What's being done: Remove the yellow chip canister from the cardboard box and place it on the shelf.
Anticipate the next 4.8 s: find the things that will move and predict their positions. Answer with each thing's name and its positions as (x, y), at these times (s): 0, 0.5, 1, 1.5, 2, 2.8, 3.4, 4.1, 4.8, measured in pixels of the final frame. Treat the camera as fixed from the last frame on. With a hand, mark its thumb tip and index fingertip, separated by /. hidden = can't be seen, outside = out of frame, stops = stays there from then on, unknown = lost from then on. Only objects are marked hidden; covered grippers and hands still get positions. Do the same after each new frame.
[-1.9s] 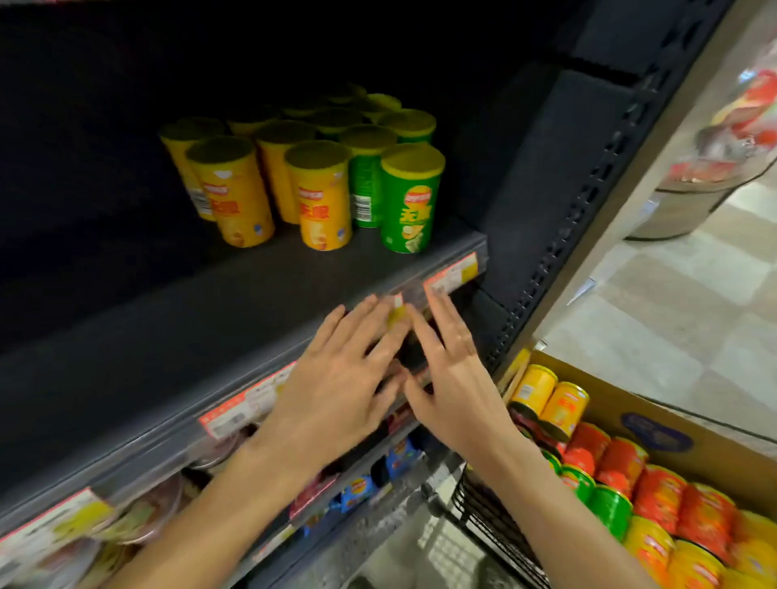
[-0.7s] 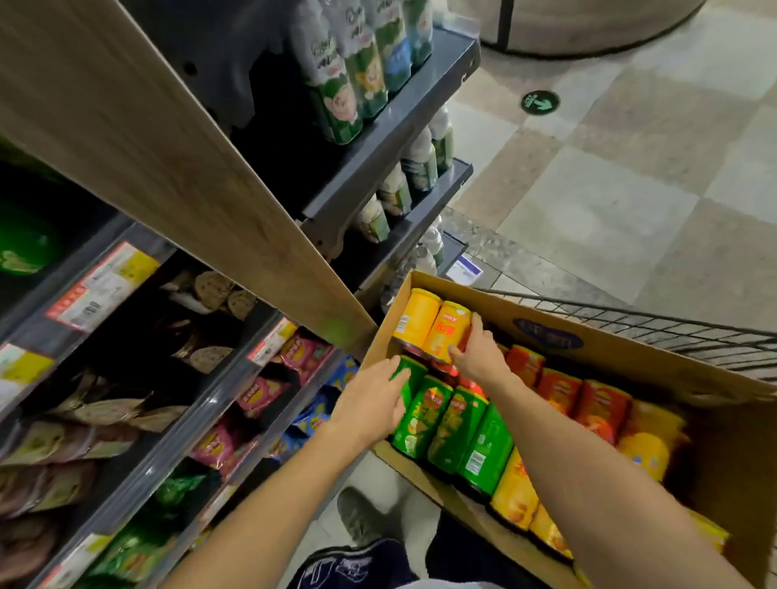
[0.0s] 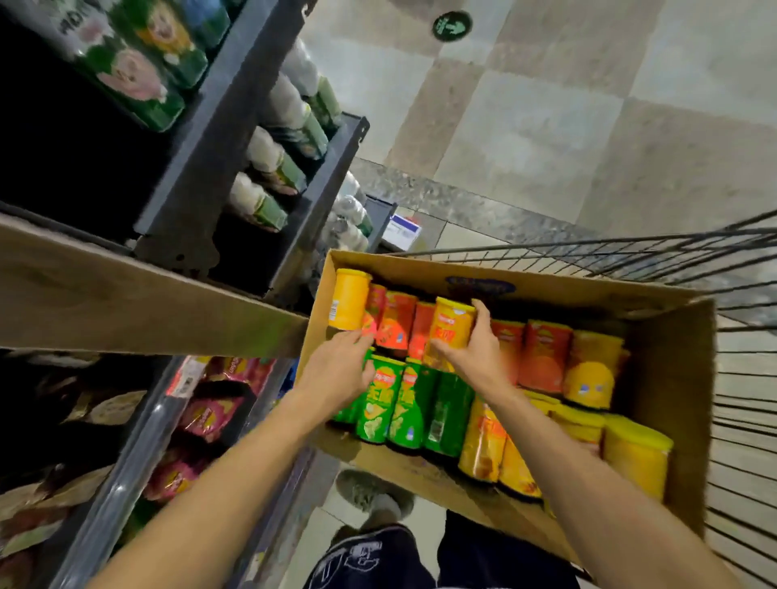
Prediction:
yellow chip canister: (449, 334) (557, 372) (546, 384) (382, 370) (78, 525) outside outside outside outside
yellow chip canister: (348, 299) (354, 297) (390, 316) (313, 367) outside outside outside outside outside
left hand: (371, 358)/(371, 326) (366, 320)/(341, 276) (406, 342)/(385, 282) (332, 409)/(289, 313) outside unknown
right hand: (430, 342)/(473, 300) (535, 378)/(600, 332) (525, 393)/(586, 343) (359, 396)/(405, 301) (64, 570)/(54, 426) outside outside outside outside

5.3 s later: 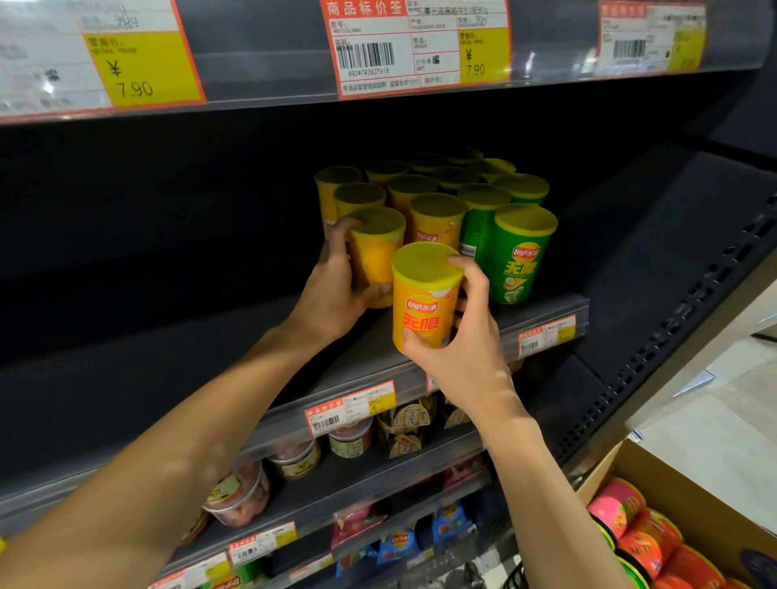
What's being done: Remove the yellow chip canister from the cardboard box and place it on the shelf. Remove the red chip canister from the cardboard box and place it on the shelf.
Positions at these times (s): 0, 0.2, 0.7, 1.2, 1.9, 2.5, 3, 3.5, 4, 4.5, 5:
yellow chip canister: (425, 299) (425, 297) (424, 298) (433, 294) (467, 267) stops
left hand: (392, 283)/(361, 218) (393, 282)/(364, 214) (389, 291)/(354, 206) (393, 367)/(377, 320) (395, 360)/(380, 320) (411, 380)/(408, 345) (578, 461)/(592, 428) (762, 554)/outside outside outside outside
right hand: (401, 337)/(446, 258) (401, 336)/(446, 258) (401, 335)/(446, 257) (408, 331)/(458, 253) (438, 295)/(503, 234) (470, 319)/(512, 286) (569, 447)/(592, 388) (755, 561)/outside outside outside outside

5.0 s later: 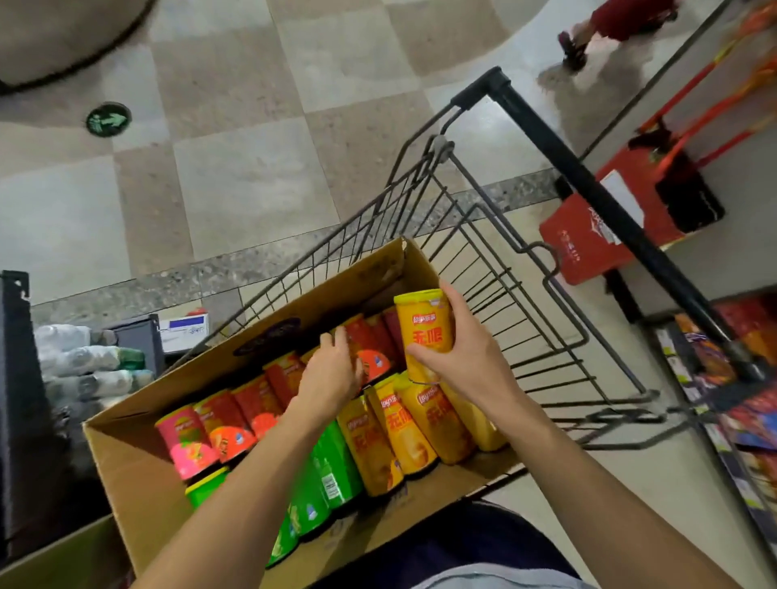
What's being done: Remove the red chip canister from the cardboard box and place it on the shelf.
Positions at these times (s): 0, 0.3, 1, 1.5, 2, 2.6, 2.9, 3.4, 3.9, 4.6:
yellow chip canister: (426, 335) (445, 343) (395, 356) outside hidden hidden hidden hidden hidden hidden
red chip canister: (316, 362) (324, 366) (303, 385) outside hidden hidden hidden hidden hidden hidden
left hand: (363, 358)/(341, 327) (381, 353)/(344, 334) (332, 397)/(281, 351) outside unknown
right hand: (407, 346)/(440, 278) (428, 353)/(461, 284) (380, 371)/(401, 291) outside unknown

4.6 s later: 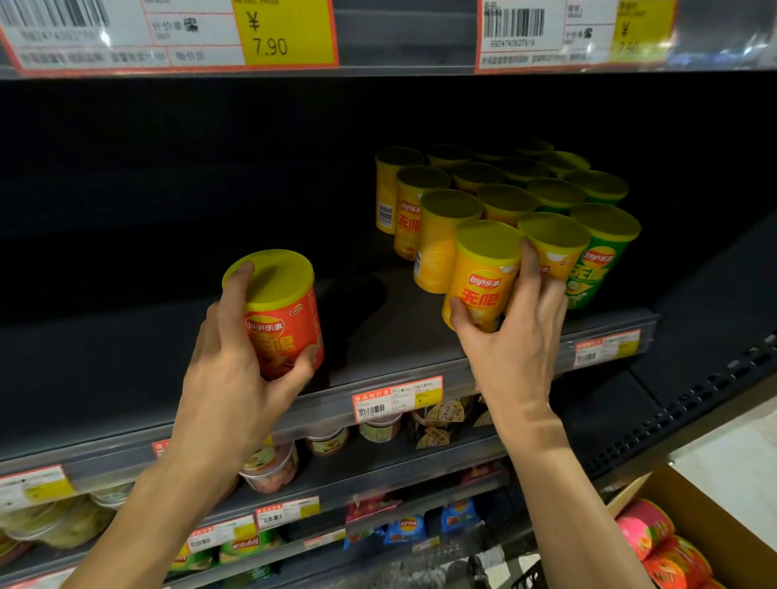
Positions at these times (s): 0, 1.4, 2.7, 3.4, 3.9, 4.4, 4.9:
red chip canister: (278, 315) (340, 243) (352, 197) stops
left hand: (322, 355)/(255, 266) (348, 271)/(326, 204) (431, 338)/(431, 286) outside outside outside outside
right hand: (452, 301)/(528, 246) (392, 335)/(397, 348) (441, 390)/(442, 360) outside outside outside outside

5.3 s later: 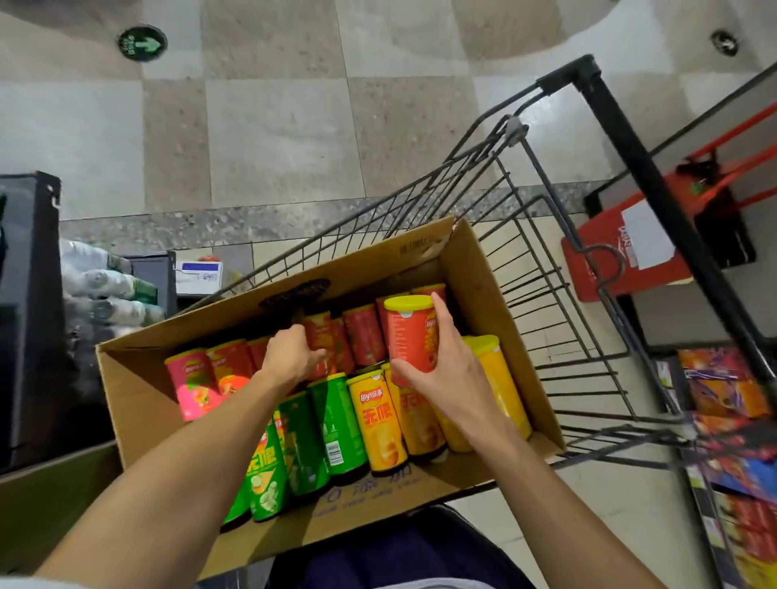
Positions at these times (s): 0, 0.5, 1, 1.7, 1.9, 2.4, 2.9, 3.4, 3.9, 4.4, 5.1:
red chip canister: (412, 339) (363, 354) (103, 572) hidden hidden hidden hidden hidden hidden hidden hidden
red chip canister: (318, 345) (292, 364) outside hidden hidden hidden hidden hidden hidden hidden hidden
left hand: (326, 348)/(304, 347) (311, 376)/(278, 325) outside unknown
right hand: (393, 361)/(439, 290) (344, 382)/(381, 296) outside/(82, 455) unknown

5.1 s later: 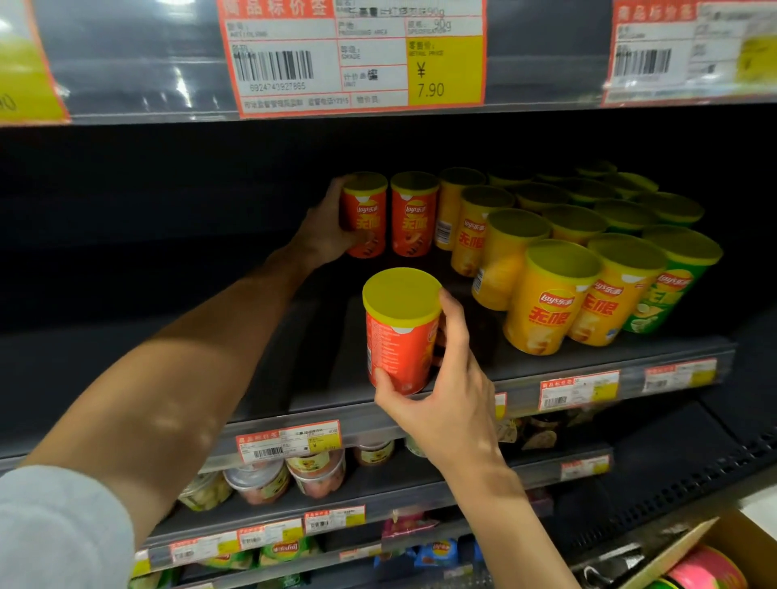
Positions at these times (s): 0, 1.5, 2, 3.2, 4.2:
red chip canister: (401, 330) (415, 260) (423, 238) (445, 234) hidden
left hand: (372, 237)/(357, 179) (362, 432)/(368, 360) (365, 433)/(370, 365) (477, 428)/(470, 383) outside
right hand: (375, 377)/(442, 292) (395, 284)/(449, 223) (405, 262)/(459, 212) (489, 417)/(500, 369) outside

